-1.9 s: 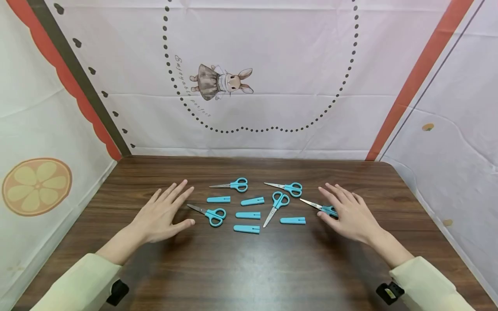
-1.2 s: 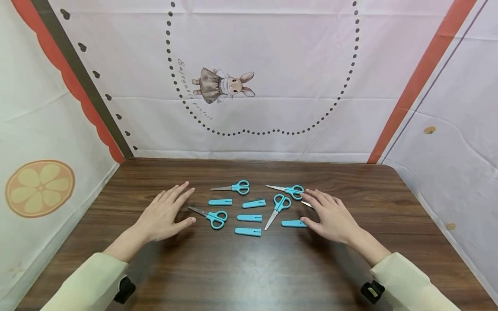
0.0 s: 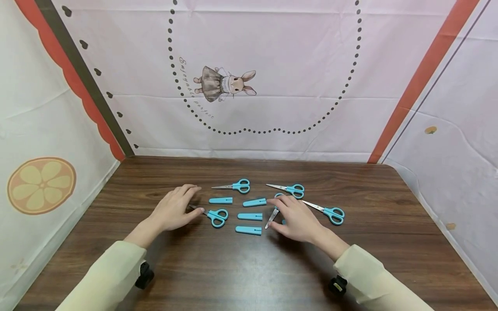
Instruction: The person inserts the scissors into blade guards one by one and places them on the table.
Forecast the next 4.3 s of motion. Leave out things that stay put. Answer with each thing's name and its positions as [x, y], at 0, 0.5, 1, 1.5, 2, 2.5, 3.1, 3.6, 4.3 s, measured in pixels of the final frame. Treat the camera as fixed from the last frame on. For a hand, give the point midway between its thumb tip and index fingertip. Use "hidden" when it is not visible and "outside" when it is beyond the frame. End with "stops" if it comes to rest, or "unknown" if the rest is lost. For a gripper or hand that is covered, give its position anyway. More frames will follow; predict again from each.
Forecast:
blue blade guard: [221, 200] [221, 200] [221, 200] [221, 200] [220, 200] [219, 200] [208, 197] [198, 198] [191, 201]
left hand: [198, 199] [199, 198] [203, 197] [209, 201] [213, 203] [212, 203] [201, 199] [191, 200] [183, 205]
right hand: [265, 213] [250, 214] [238, 213] [228, 215] [221, 217] [217, 216] [215, 216] [213, 218] [212, 220]

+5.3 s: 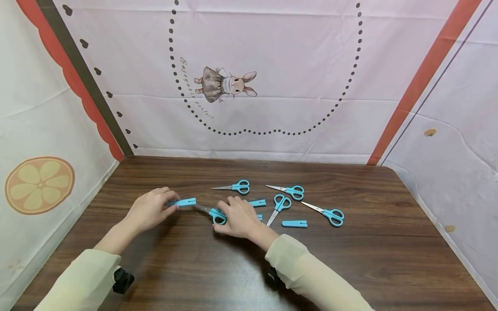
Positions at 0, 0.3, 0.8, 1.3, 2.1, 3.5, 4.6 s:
blue-handled scissors: [213, 213] [218, 209] [226, 205] [238, 203] [252, 206] [254, 213] [256, 213]
blue blade guard: [184, 202] [186, 202] [191, 202] [196, 203] [209, 203] [227, 211] [233, 211]
left hand: [175, 206] [176, 206] [181, 206] [187, 206] [200, 206] [219, 212] [225, 213]
right hand: [212, 217] [217, 213] [224, 209] [238, 207] [255, 211] [256, 219] [260, 215]

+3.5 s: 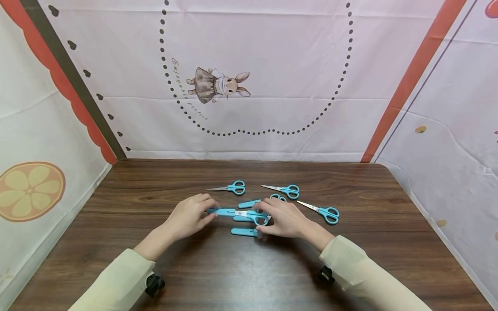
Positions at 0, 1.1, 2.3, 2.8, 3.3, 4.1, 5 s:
blue-handled scissors: [250, 213] [251, 213] [255, 211] stops
blue blade guard: [223, 212] [229, 212] [232, 212] [237, 212] [241, 212] stops
left hand: [214, 214] [220, 214] [226, 214] [231, 214] [236, 214] stops
right hand: [251, 220] [255, 215] [260, 214] stops

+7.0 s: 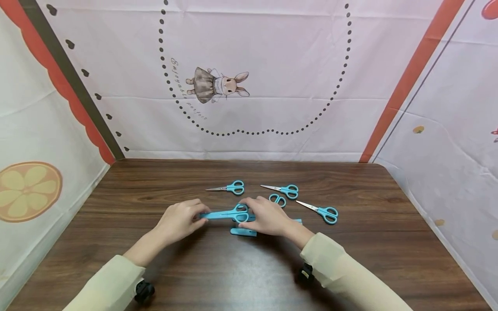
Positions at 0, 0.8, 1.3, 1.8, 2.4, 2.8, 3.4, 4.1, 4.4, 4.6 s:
blue-handled scissors: [231, 213] [214, 213] [205, 215] stops
blue blade guard: [215, 215] [199, 214] [191, 215] [187, 218] stops
left hand: [205, 219] [189, 217] [182, 218] stops
right hand: [236, 215] [221, 215] [214, 215] [209, 217] [209, 218] [209, 219] [209, 218] [216, 203] [222, 194] [225, 191]

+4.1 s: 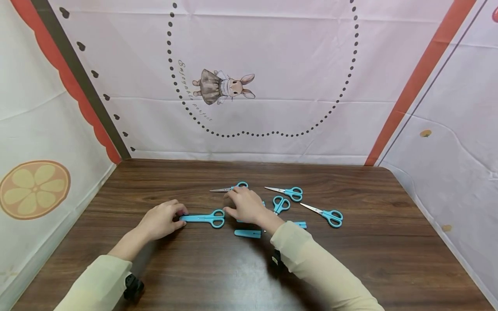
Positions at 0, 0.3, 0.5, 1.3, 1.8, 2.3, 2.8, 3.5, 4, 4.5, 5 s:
blue-handled scissors: [232, 188] [232, 188] [232, 188] [232, 188] [233, 190] [233, 189] [235, 189] [244, 186] [259, 185] [268, 191] [274, 196]
left hand: [182, 221] [183, 220] [184, 219] [196, 224] [209, 229] [224, 231] [232, 234] [238, 236] [241, 235] stops
right hand: [220, 204] [226, 195] [229, 192] [236, 188] [235, 188] [235, 188] [239, 188] [248, 186] [262, 184] [272, 189] [277, 194]

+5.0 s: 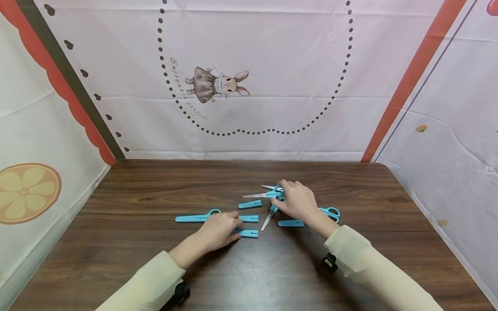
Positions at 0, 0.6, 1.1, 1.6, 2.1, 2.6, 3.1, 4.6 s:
blue-handled scissors: [270, 194] [276, 198] [281, 196] [281, 199] [280, 202] [277, 207] [274, 209] [269, 209]
blue blade guard: [246, 233] [246, 232] [242, 226] [237, 218] [234, 211] [235, 209] [240, 210] [246, 210]
left hand: [239, 234] [239, 231] [233, 226] [228, 220] [226, 214] [226, 212] [230, 213] [237, 211]
right hand: [273, 193] [280, 196] [284, 196] [284, 198] [283, 202] [281, 205] [277, 208] [271, 207]

